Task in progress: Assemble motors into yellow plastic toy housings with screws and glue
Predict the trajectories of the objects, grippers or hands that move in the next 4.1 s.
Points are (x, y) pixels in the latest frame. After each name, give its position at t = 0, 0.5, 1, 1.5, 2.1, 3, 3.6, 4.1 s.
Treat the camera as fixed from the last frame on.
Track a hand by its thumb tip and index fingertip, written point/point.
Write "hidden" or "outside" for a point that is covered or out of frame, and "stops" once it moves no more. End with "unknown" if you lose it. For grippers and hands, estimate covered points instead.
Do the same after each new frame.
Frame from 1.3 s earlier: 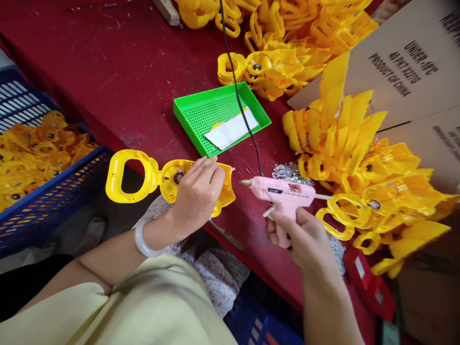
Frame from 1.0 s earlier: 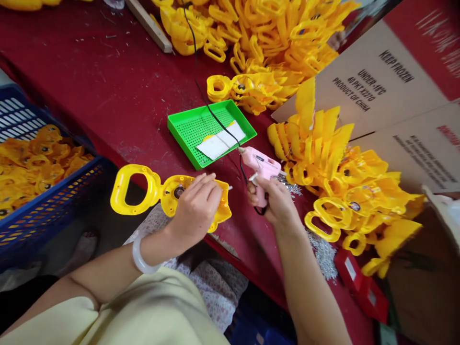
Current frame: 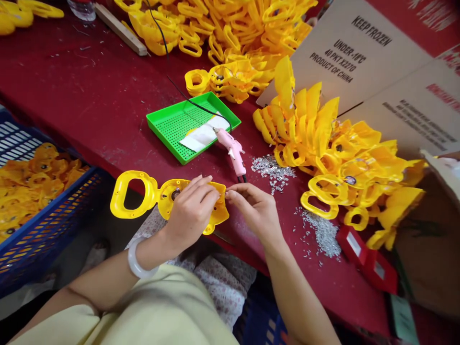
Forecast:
yellow plastic toy housing: (170, 198) (173, 195) stops
left hand: (214, 197)/(220, 198) (218, 196)/(223, 200) (223, 203)/(225, 205) (223, 201)/(219, 206) (222, 200)/(218, 208) (219, 213)/(227, 213) (219, 220)/(224, 207) (221, 224)/(226, 207)
right hand: (228, 192)/(226, 192) (233, 198)/(231, 198) (232, 205)/(231, 208) (230, 206)/(231, 210) (230, 207)/(231, 212) (228, 205)/(231, 200) (228, 207)/(222, 195) (227, 206)/(222, 195)

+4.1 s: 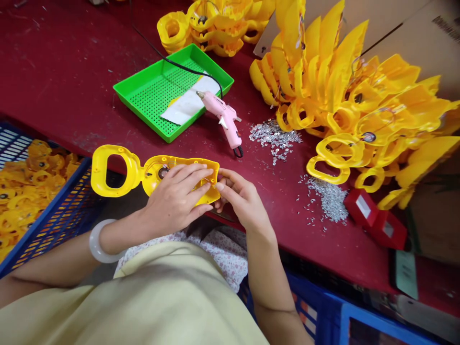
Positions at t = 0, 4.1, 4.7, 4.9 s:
yellow plastic toy housing: (156, 175) hidden (52, 23) (52, 23)
yellow plastic toy housing: (370, 136) (364, 125) (344, 151) (273, 211)
small round motor with wires: hidden (378, 126) (346, 160) (282, 214)
left hand: (211, 203)/(216, 185) (152, 148)/(153, 133) (163, 164)/(166, 143) (230, 229)/(265, 235)
right hand: (217, 184)/(213, 173) (362, 139)/(366, 147) (347, 187)/(340, 179) (294, 226)/(285, 215)

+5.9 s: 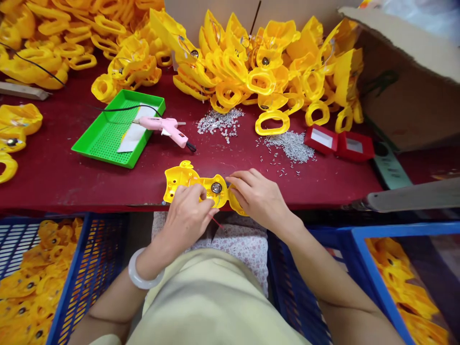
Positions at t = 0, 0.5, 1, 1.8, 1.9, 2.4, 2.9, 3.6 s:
small round motor with wires: (216, 188) (210, 195) (216, 196) (211, 195) stops
left hand: (216, 207)/(212, 207) (206, 191)/(208, 196) (214, 198)/(210, 192) (201, 201)/(205, 197) (201, 204)/(207, 201) stops
right hand: (233, 188)/(227, 180) (221, 198)/(218, 184) (218, 200)/(213, 193) (215, 195)/(214, 194) (214, 194)/(213, 194) (211, 192)/(212, 193) (213, 190)/(214, 197) (211, 193)/(218, 184)

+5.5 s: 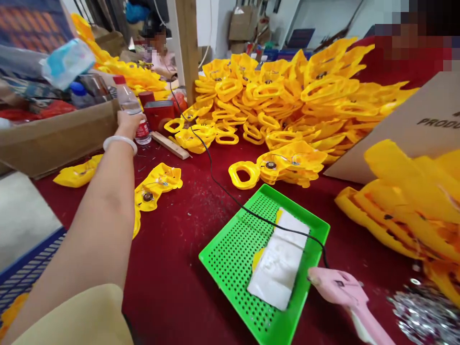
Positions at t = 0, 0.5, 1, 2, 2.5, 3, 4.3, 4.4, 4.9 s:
red bottle cap: hidden (93, 65) hidden hidden hidden hidden outside outside outside

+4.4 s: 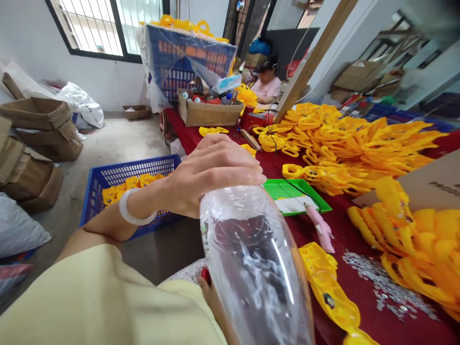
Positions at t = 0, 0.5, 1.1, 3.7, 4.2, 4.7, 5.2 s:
clear plastic water bottle: (253, 264) (281, 280) (267, 266) hidden hidden (275, 268) (223, 219)
red bottle cap: (206, 276) (205, 275) (204, 274) hidden hidden hidden (269, 239)
left hand: (245, 200)/(261, 187) (265, 196)/(296, 178) (255, 201)/(281, 181) unknown

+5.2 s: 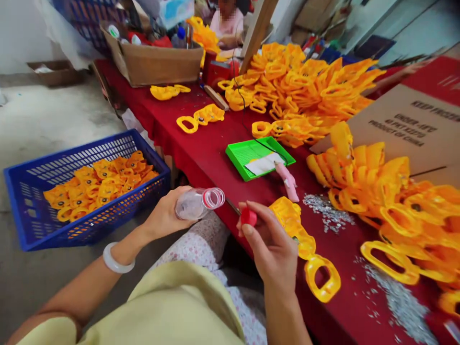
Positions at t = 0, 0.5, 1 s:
red bottle cap: (248, 218) (226, 207) (226, 206)
right hand: (243, 224)/(244, 207) (221, 210)/(227, 204) (225, 203)/(230, 213)

